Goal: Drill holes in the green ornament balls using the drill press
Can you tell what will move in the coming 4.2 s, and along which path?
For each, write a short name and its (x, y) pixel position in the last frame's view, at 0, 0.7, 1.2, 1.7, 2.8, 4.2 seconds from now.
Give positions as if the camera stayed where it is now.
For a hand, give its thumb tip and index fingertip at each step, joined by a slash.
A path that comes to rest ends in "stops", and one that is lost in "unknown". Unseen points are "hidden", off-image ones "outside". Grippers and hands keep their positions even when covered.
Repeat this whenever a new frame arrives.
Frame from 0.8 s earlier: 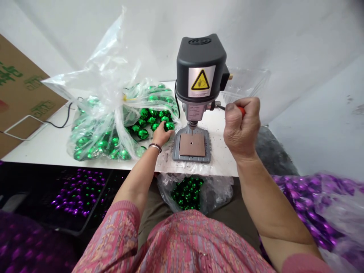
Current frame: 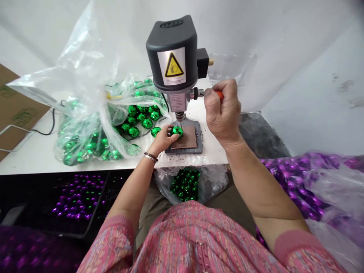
drill press lever with red knob: (210, 94) (210, 94) (209, 106) (207, 108) (211, 95) (211, 94)
shiny green ball: (156, 132) (156, 132) (156, 132) (156, 132) (157, 132) (183, 134)
left hand: (178, 135)/(174, 127) (183, 137)/(181, 125) (185, 138)/(181, 125) (185, 138)/(182, 125) (160, 137)/(152, 126) (186, 139)/(181, 127)
right hand: (206, 89)/(208, 95) (204, 89)/(208, 95) (206, 106)/(209, 109) (206, 114)/(208, 115) (210, 86)/(214, 93) (206, 87)/(210, 93)

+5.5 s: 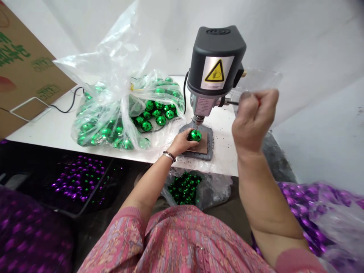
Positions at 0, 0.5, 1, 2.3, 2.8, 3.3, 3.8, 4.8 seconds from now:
drill press lever with red knob: (242, 104) (243, 103) (245, 102) (245, 102) (244, 100) (246, 102) (238, 114) (241, 104)
shiny green ball: (195, 136) (193, 174) hidden hidden hidden hidden hidden hidden
shiny green ball: hidden (161, 119) (175, 122) (196, 139) (199, 136) (202, 136) (199, 136) (195, 137)
left hand: (197, 144)/(195, 131) (163, 125)/(164, 117) (175, 127)/(171, 121) (194, 142)/(192, 133) (193, 140)/(189, 130) (198, 142)/(194, 128) stops

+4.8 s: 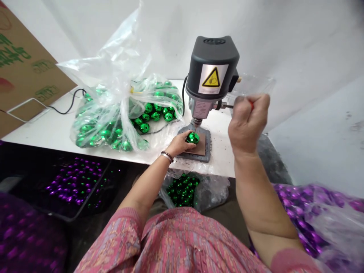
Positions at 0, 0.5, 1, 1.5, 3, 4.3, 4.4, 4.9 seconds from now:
drill press lever with red knob: (236, 107) (237, 106) (237, 107) (237, 107) (236, 107) (226, 121) (229, 121) (237, 108)
shiny green ball: (193, 139) (189, 176) hidden hidden hidden hidden hidden hidden
shiny green ball: hidden hidden (148, 139) (179, 139) (192, 138) (193, 138) (194, 138) (192, 170)
left hand: (194, 146)/(193, 133) (151, 137)/(155, 134) (152, 143)/(152, 135) (179, 136)/(179, 133) (196, 143)/(193, 132) (196, 145)/(195, 132) (196, 144)/(195, 133) (172, 146)/(174, 137)
right hand: (239, 101)/(239, 109) (242, 95)/(245, 104) (240, 99)/(242, 106) (237, 99)/(237, 105) (233, 99)/(235, 106) (225, 127)/(227, 128) (229, 122)/(230, 124) (241, 98)/(243, 106)

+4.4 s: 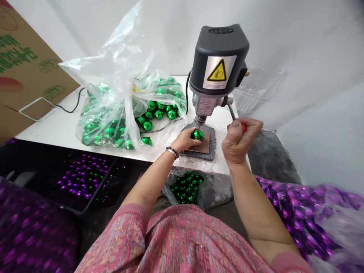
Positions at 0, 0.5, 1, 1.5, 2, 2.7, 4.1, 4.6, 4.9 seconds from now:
drill press lever with red knob: (235, 118) (245, 104) (245, 104) (245, 102) (245, 104) (243, 109) (246, 102) stops
shiny green ball: (198, 136) (195, 169) hidden hidden hidden hidden hidden hidden hidden
shiny green ball: (146, 142) (146, 142) (157, 135) (191, 135) (195, 135) (198, 135) (192, 143) (199, 187) hidden
left hand: (200, 142)/(199, 131) (176, 144)/(177, 135) (161, 141)/(156, 128) (192, 138)/(190, 128) (195, 139)/(194, 130) (199, 142)/(199, 128) (192, 152)/(194, 136) (157, 128)/(159, 122) (156, 129)/(150, 120)
right hand: (236, 120)/(237, 121) (249, 93)/(252, 102) (245, 94)/(249, 103) (247, 94)/(244, 102) (244, 94)/(242, 102) (241, 105)/(242, 111) (250, 90)/(253, 102) unknown

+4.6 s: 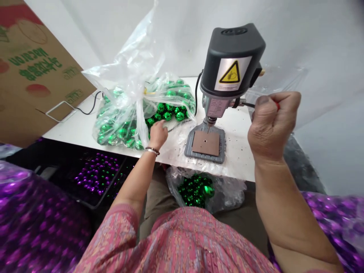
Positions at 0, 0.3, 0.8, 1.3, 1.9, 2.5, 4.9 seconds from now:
drill press lever with red knob: (261, 104) (261, 105) (260, 106) (260, 105) (258, 109) (251, 116) hidden
shiny green ball: hidden (161, 126) (196, 138) (201, 136) (206, 136) (207, 137) hidden
left hand: (166, 129)/(168, 123) (164, 130)/(159, 121) (199, 144)/(196, 130) (204, 143)/(202, 128) (208, 144)/(208, 131) (208, 145)/(208, 130) (132, 101)/(122, 93)

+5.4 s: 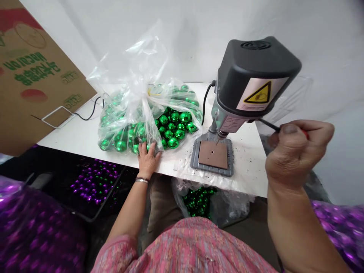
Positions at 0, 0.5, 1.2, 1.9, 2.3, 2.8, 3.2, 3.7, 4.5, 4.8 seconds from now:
drill press lever with red knob: hidden (278, 129) (282, 129) (285, 127) (288, 126) (288, 98) (283, 93) (291, 100) (272, 136) (271, 137)
shiny green ball: hidden (174, 145) (200, 155) (206, 147) (209, 148) (206, 146) (209, 147) (213, 148) stops
left hand: (160, 153)/(155, 144) (175, 151)/(176, 141) (201, 157)/(198, 149) (212, 149)/(209, 145) (214, 153)/(211, 144) (209, 145)/(205, 140) (214, 150)/(210, 141) (218, 155)/(212, 139) stops

